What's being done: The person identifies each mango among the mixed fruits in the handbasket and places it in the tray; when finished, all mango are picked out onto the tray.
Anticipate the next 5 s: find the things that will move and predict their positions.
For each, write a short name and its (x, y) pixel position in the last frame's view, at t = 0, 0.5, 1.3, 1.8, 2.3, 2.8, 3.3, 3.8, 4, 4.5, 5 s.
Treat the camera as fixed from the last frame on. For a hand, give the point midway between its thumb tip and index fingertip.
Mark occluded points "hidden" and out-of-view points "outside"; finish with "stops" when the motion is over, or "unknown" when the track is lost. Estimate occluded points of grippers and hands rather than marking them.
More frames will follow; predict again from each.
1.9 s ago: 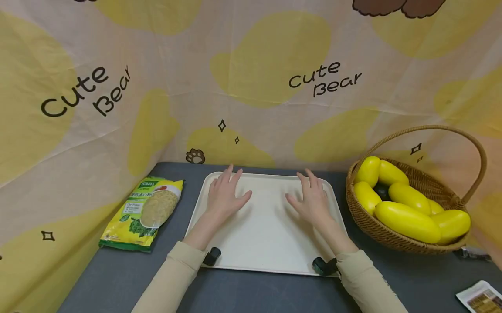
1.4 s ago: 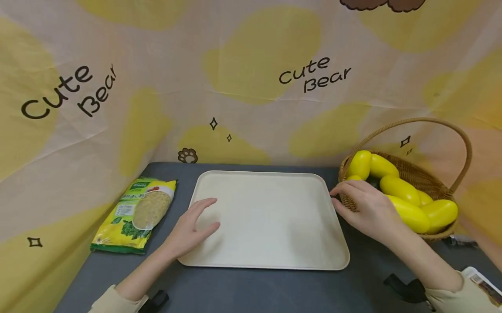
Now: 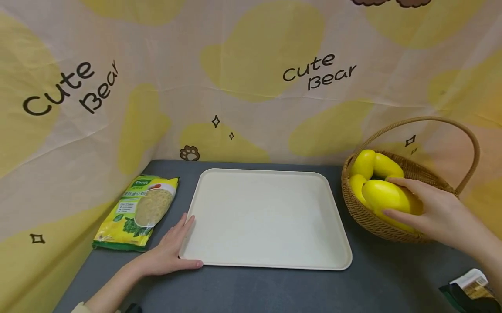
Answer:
yellow mango: (389, 199) (314, 195) (253, 200) (239, 186) (235, 185) (233, 188) (226, 192) stops
right hand: (384, 197) (311, 188) (257, 189) (247, 186) (241, 183) (236, 187) (230, 189) (226, 186) (225, 186) (229, 185) (252, 183)

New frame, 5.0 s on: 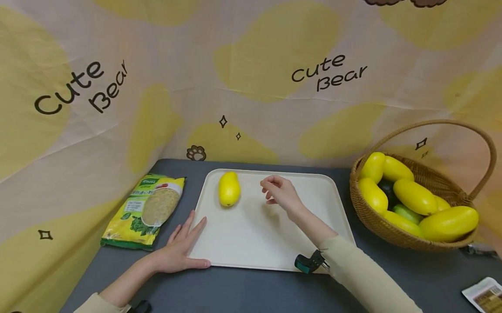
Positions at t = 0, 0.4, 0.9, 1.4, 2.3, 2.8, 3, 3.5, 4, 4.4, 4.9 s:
yellow mango: (415, 197) (415, 197) (415, 197) (413, 195) (410, 188) (376, 188) (348, 187) (300, 186) (273, 186) (266, 187) (263, 187)
right hand: (259, 184) (315, 184) (398, 175) (411, 188) (408, 181) (373, 185) (345, 185) (297, 184) (272, 183) (264, 183) (261, 183)

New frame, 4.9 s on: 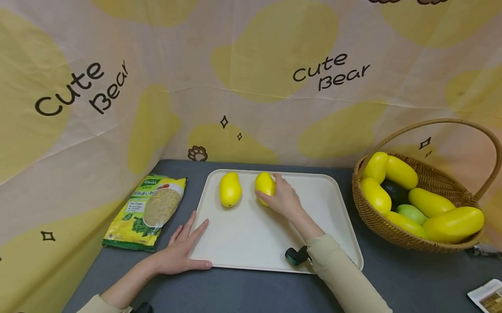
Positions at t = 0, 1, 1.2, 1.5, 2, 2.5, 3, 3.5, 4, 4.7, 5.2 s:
yellow mango: (376, 196) (376, 196) (376, 196) (376, 196) (376, 196) (376, 196) (376, 196) (376, 196) (376, 197) (396, 182) (350, 180)
right hand: (263, 183) (261, 186) (261, 187) (262, 187) (263, 190) (267, 189) (320, 186) (381, 185) (372, 193) (401, 175) (354, 180)

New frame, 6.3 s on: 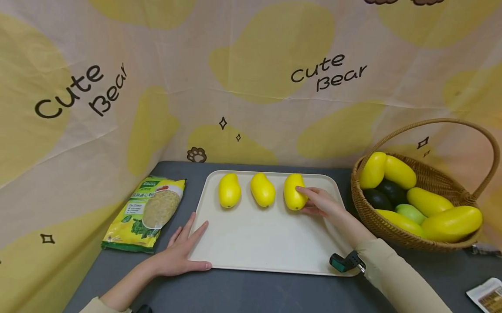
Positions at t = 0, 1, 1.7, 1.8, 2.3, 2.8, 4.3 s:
right hand: (297, 190) (294, 189) (294, 190) (295, 190) (299, 187) (331, 191) (453, 205)

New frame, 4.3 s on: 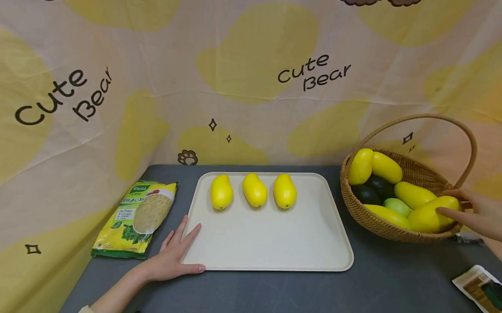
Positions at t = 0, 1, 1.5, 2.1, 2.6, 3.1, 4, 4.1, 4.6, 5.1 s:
yellow mango: (434, 215) (398, 187) (331, 194) (315, 196) (309, 192) (311, 192) stops
right hand: (437, 197) (408, 168) (336, 170) (317, 179) (315, 179) (318, 179) (313, 187) stops

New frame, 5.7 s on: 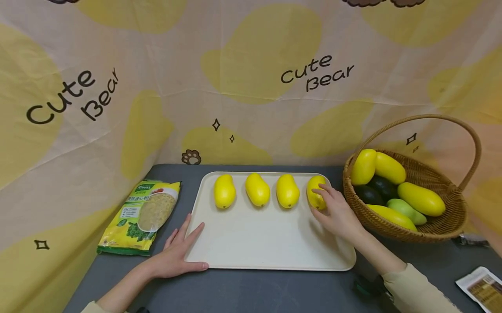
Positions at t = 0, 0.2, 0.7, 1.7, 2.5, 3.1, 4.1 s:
yellow mango: (363, 167) (363, 167) (363, 167) (364, 169) (383, 171) (332, 199) (231, 238)
right hand: (310, 202) (319, 208) (370, 161) (364, 162) (392, 161) (343, 183) (231, 216)

